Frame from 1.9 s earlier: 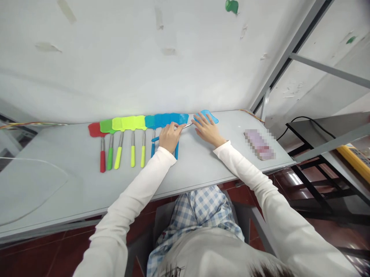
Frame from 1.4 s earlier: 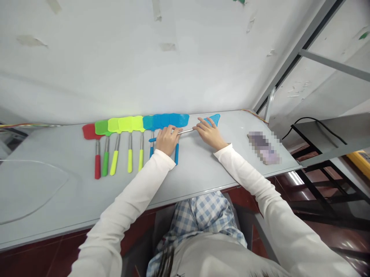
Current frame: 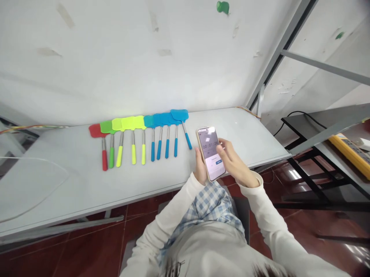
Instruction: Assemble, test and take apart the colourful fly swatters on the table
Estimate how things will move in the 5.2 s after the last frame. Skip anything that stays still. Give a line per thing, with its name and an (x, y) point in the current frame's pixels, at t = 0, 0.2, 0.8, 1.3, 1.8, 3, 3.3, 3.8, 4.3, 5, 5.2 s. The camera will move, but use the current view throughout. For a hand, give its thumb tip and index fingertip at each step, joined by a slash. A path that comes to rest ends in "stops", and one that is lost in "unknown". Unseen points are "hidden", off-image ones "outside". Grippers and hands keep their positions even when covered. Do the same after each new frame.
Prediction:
blue telescopic fly swatter: (183, 125) (183, 125) (183, 125) (183, 125) (183, 125) (183, 125) (183, 125) (184, 125) (188, 127) (193, 124) (192, 126)
smartphone: (211, 153) (207, 153) (207, 157) (211, 167) (209, 166) (207, 162) (214, 159) (217, 156) (244, 141) (254, 138) (252, 139)
left hand: (197, 145)/(219, 141) (192, 143)/(214, 141) (192, 146)/(208, 142) (196, 155)/(209, 148) (194, 154)/(208, 148) (195, 152)/(209, 149) (199, 145)/(207, 145) (196, 138)/(193, 135) (190, 137)/(187, 127) (178, 133)/(184, 127) (178, 132)/(182, 128)
right hand: (216, 148)/(216, 140) (219, 156)/(217, 139) (220, 160)/(215, 148) (222, 151)/(213, 145) (219, 152)/(212, 148) (216, 168)/(211, 148) (224, 159)/(217, 147) (227, 155)/(218, 146) (258, 131)/(244, 134) (259, 127)/(258, 136) unknown

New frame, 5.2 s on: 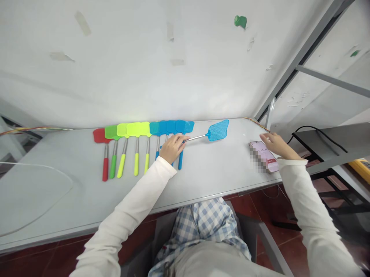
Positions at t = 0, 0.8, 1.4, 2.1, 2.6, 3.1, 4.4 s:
blue telescopic fly swatter: (200, 137) (191, 139) (189, 142) (190, 141) (186, 141) (191, 142) (201, 138)

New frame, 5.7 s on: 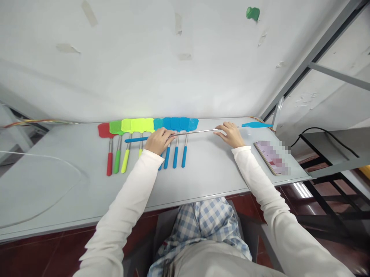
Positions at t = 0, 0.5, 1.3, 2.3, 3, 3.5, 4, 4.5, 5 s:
blue telescopic fly swatter: (201, 132) (201, 132) (199, 133) (199, 133) (197, 140) (190, 135) (189, 134) (191, 142) (191, 141)
left hand: (176, 137)/(174, 134) (176, 138)/(174, 134) (177, 138)/(173, 136) (177, 139)/(170, 138) (188, 143)/(181, 144) (183, 139)/(179, 136) (176, 137)/(175, 133) (189, 143)/(189, 139) (189, 143)/(188, 139)
right hand: (215, 132)/(215, 130) (217, 130)/(215, 130) (216, 131)/(214, 130) (219, 130)/(216, 134) (204, 139)/(197, 139) (208, 134)/(206, 126) (223, 127)/(221, 126) (211, 135)/(208, 131) (208, 136)/(207, 131)

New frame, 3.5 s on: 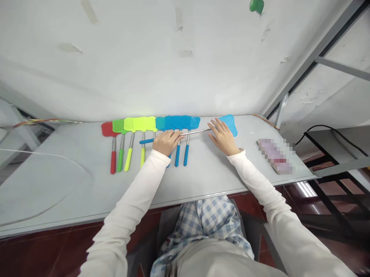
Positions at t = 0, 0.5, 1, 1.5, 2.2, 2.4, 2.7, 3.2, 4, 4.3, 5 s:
blue telescopic fly swatter: (192, 133) (191, 132) (192, 140) (193, 139) (195, 137) (200, 138) (203, 136) (201, 137) (201, 135) stops
left hand: (185, 138)/(180, 135) (178, 136)/(177, 131) (190, 141)/(190, 137) (191, 141)/(190, 137) (196, 140)/(195, 137) (200, 137)/(199, 142) (187, 141)/(186, 146) (194, 143)/(190, 139) (165, 142)/(161, 145) (160, 143)/(153, 143) (179, 143)/(172, 140)
right hand: (210, 133)/(208, 124) (225, 125)/(223, 124) (213, 133)/(210, 130) (210, 135)/(208, 129) (202, 137)/(198, 136) (209, 136)/(203, 133) (227, 128)/(222, 127) (210, 137)/(210, 138) (237, 130)/(235, 132) (238, 129)/(237, 130) (222, 133)/(218, 134)

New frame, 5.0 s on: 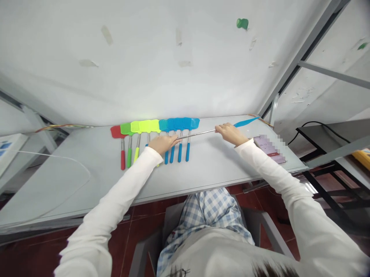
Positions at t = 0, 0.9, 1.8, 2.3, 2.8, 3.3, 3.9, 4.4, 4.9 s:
blue telescopic fly swatter: (202, 133) (195, 139) (194, 126) (215, 129) (234, 133) stops
blue telescopic fly swatter: (189, 135) (189, 135) (189, 135) (189, 135) (196, 135) (195, 134) (197, 137) (198, 136) (207, 141)
left hand: (181, 142)/(174, 139) (177, 143)/(170, 143) (197, 139)/(196, 134) (204, 144)/(200, 135) (192, 142)/(193, 138) (185, 136)/(194, 132) (199, 139)/(195, 138) (186, 140)/(183, 139) (191, 147)/(187, 148)
right hand: (220, 132)/(216, 133) (227, 132)/(224, 129) (221, 121)/(218, 125) (214, 132)/(216, 132) (232, 129)/(235, 128) (207, 135)/(204, 131) (207, 135)/(203, 134) (216, 134)/(216, 131) (212, 141)/(214, 139)

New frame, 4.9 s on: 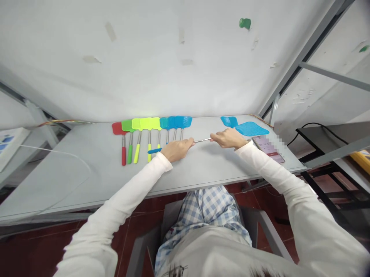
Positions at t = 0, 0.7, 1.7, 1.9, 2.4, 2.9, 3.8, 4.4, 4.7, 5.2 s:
blue telescopic fly swatter: (207, 139) (203, 132) (202, 133) (199, 132) (199, 137) (191, 132) (196, 137) (201, 131) (207, 135) (203, 126)
left hand: (191, 145)/(187, 146) (167, 140)/(166, 134) (170, 140)/(162, 138) (174, 138)/(165, 136) (189, 140)/(181, 138) (177, 137)/(168, 138) (191, 140)/(183, 140) (184, 134)/(183, 132) (196, 138)/(193, 139) (169, 134)/(167, 134)
right hand: (212, 140)/(214, 138) (236, 130)/(238, 131) (233, 132)/(233, 131) (223, 132)/(225, 132) (199, 140)/(202, 137) (223, 121)/(226, 115) (206, 136)/(204, 136) (211, 131)/(213, 132) (202, 137)/(202, 136) (226, 125)/(227, 124)

